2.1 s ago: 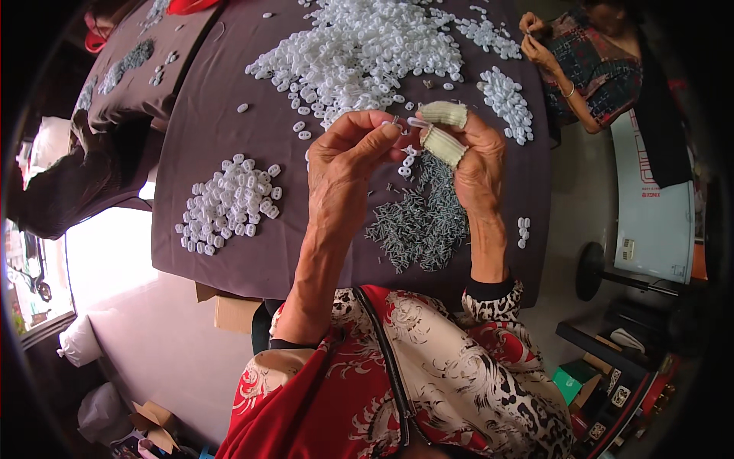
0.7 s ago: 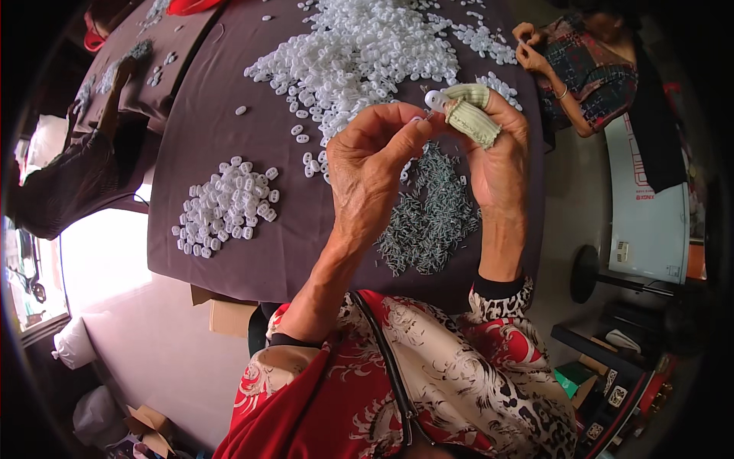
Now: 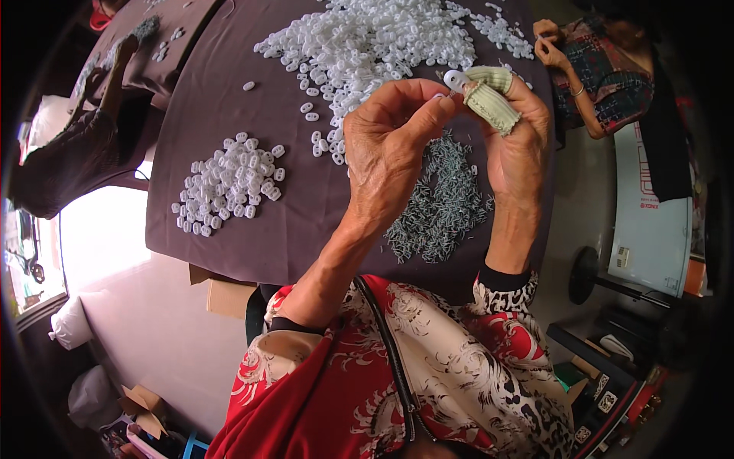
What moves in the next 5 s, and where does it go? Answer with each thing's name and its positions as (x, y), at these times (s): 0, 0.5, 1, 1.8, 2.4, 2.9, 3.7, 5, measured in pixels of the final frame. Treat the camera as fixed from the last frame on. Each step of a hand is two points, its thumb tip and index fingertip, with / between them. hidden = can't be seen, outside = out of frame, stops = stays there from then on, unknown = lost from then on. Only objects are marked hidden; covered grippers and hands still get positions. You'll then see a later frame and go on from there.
white oval plastic cord-lock shell: (454, 79) (456, 80) (451, 82) (445, 82) (447, 89) (440, 92) (444, 105) (445, 115)
left hand: (447, 102)/(446, 95) (448, 101)/(447, 93) (447, 101)/(447, 98) (446, 102)/(442, 96) (449, 104)/(440, 89) (438, 99)/(442, 99) (426, 96)/(436, 102) (430, 106)/(436, 112)
right hand: (482, 91)/(467, 77) (484, 90)/(470, 78) (474, 90)/(463, 79) (463, 89)/(455, 80) (470, 94)/(456, 86) (457, 104)/(445, 92) (444, 122)/(453, 91) (443, 129)/(454, 104)

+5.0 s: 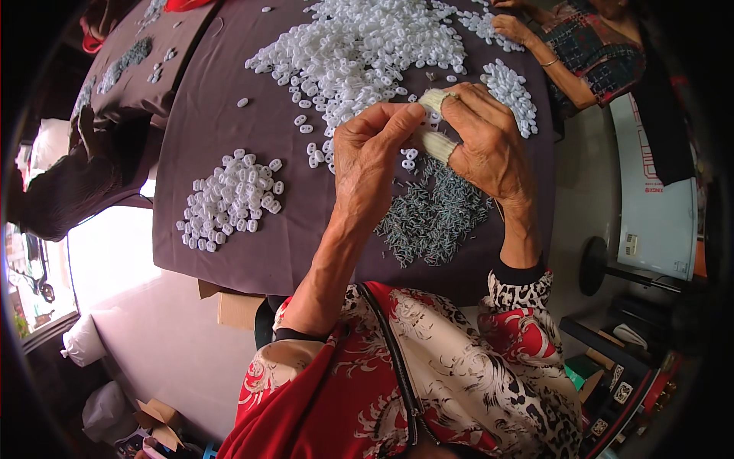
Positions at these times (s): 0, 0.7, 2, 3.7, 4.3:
left hand: (415, 110)/(423, 115) (418, 113)/(424, 117) (424, 120)/(432, 123) stops
right hand: (432, 131)/(440, 105) (445, 132)/(443, 109) (445, 136)/(446, 119) (448, 134)/(449, 107) (456, 128)/(445, 107)

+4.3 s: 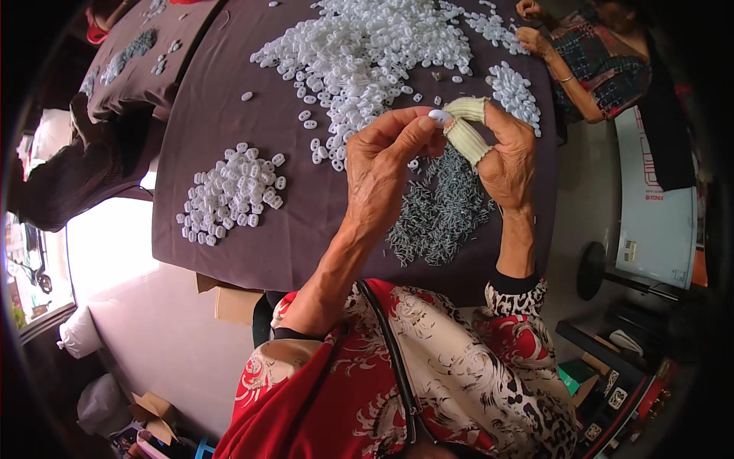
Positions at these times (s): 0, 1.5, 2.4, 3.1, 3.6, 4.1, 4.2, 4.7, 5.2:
white oval plastic cord-lock shell: (439, 116) (424, 122) (407, 122) hidden hidden hidden hidden hidden hidden
left hand: (428, 123)/(436, 117) (424, 137)/(423, 141) (406, 132)/(409, 139) (226, 183)/(220, 190) (353, 176)/(349, 161) (364, 153)/(354, 124) (366, 154)/(359, 124) (355, 195)/(355, 179) (367, 178)/(369, 156)
right hand: (462, 130)/(452, 108) (440, 126)/(434, 123) (426, 125)/(415, 123) (433, 147)/(424, 146) (422, 157)/(416, 146) (395, 125)/(395, 114) (386, 124)/(384, 116) (410, 157)/(396, 148) (398, 155)/(386, 147)

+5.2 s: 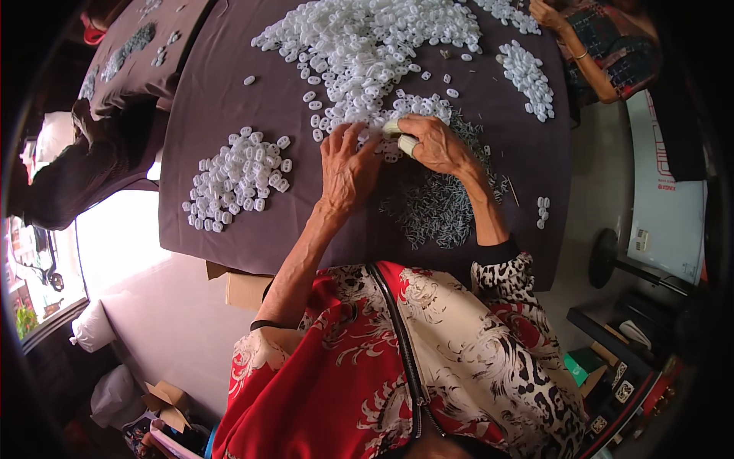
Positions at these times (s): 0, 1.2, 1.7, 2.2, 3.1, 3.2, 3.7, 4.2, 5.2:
small white plastic insert: hidden hidden (411, 141) (369, 93) (412, 95) (413, 94) (423, 98) (435, 105) (435, 101)
left hand: (378, 157)/(379, 135) (389, 158)/(388, 145) (408, 148)/(410, 142) (366, 94)/(369, 92) (408, 101)/(409, 88) (415, 101)/(415, 88) (428, 107)/(426, 90) (432, 112)/(431, 93) (435, 110)/(433, 91)
right hand: (409, 134)/(396, 126) (425, 165)/(429, 160) (432, 139)/(417, 141) (436, 141)/(432, 132) (457, 117)/(450, 106) (461, 106)/(452, 90) (466, 99)/(446, 51) (480, 121)/(445, 52) (481, 106)/(451, 53)

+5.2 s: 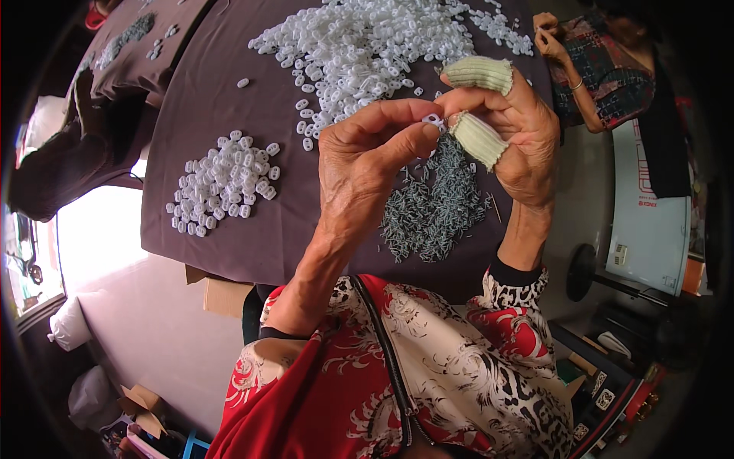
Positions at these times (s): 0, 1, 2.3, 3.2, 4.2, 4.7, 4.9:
small white plastic insert: (432, 120) (429, 121) (424, 107) (397, 68) (370, 94) (400, 105) (400, 105)
white oval plastic cord-lock shell: hidden hidden hidden hidden (404, 119) (433, 107) (434, 98)
left hand: (433, 130)/(431, 110) (431, 128)/(427, 115) (427, 114)/(422, 105) (386, 68)/(389, 63) (358, 89)/(364, 90) (385, 102)/(393, 105) (388, 103)/(394, 104)
right hand: (479, 129)/(453, 73) (477, 134)/(452, 74) (473, 107)/(454, 67) (416, 125)/(412, 117) (406, 121)/(398, 113) (445, 110)/(436, 88) (446, 101)/(437, 83)

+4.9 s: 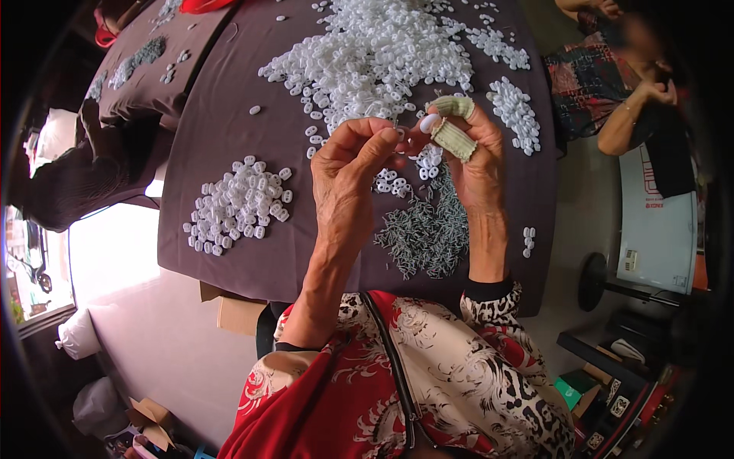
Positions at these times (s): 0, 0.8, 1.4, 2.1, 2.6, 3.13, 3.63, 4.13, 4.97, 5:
small white plastic insert: (399, 132) (415, 136) (413, 139) (421, 144) (428, 145) (427, 143) (438, 143) (450, 130) (441, 126) (442, 126)
white oval plastic cord-lock shell: (430, 123) (422, 128) (420, 134) (426, 137) (434, 140) (430, 133) (441, 138) (457, 114) (443, 111) (444, 112)
left hand: (387, 131)/(393, 131) (408, 139)/(411, 135) (406, 138)/(410, 136) (417, 146)/(418, 139) (417, 148)/(421, 142) (421, 147)/(421, 138) (427, 146)/(429, 142) (447, 131)/(444, 129) (435, 132)/(435, 131) (436, 133)/(436, 132)
right hand: (441, 125)/(432, 108) (440, 130)/(428, 112) (443, 148)/(431, 124) (449, 148)/(426, 120) (451, 144)/(435, 122) (447, 135)/(437, 119) (457, 144)/(442, 133) (480, 118)/(462, 109) (465, 116)/(449, 106) (466, 116)/(449, 106)

